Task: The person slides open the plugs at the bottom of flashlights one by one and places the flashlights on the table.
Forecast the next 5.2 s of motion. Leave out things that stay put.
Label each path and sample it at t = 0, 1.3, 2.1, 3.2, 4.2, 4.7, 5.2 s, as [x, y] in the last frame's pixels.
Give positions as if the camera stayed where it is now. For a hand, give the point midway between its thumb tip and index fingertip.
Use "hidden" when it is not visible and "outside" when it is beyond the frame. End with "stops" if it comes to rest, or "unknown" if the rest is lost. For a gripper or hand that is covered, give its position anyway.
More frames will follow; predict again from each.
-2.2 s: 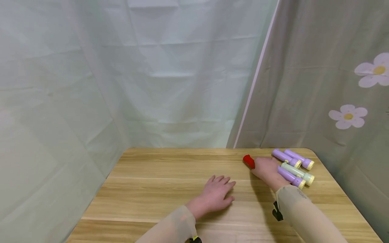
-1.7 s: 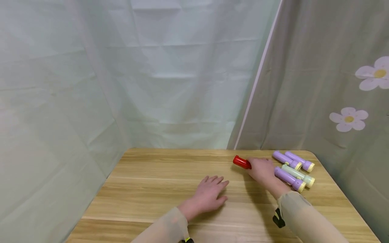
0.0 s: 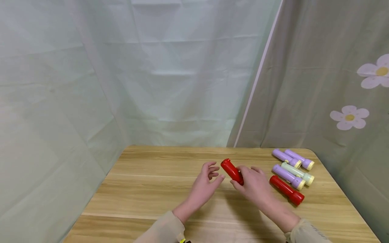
red flashlight: [235, 175] [225, 173] stops
right hand: [228, 177] [220, 177] stops

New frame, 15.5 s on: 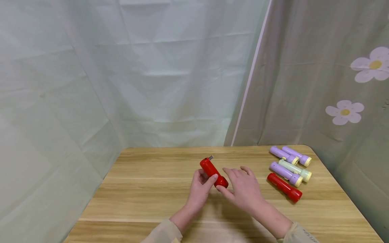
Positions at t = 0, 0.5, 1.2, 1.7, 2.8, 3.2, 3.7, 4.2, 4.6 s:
red flashlight: [214, 173] [208, 175] [189, 180] [168, 175] [149, 171] [151, 173] [150, 173] [150, 173] hidden
left hand: [206, 173] [201, 174] [182, 178] [161, 172] [141, 169] [142, 170] [141, 170] [143, 161] [161, 161]
right hand: [214, 179] [225, 181] [236, 185] [242, 186] [243, 188] [243, 188] [243, 188] [247, 185] [254, 182]

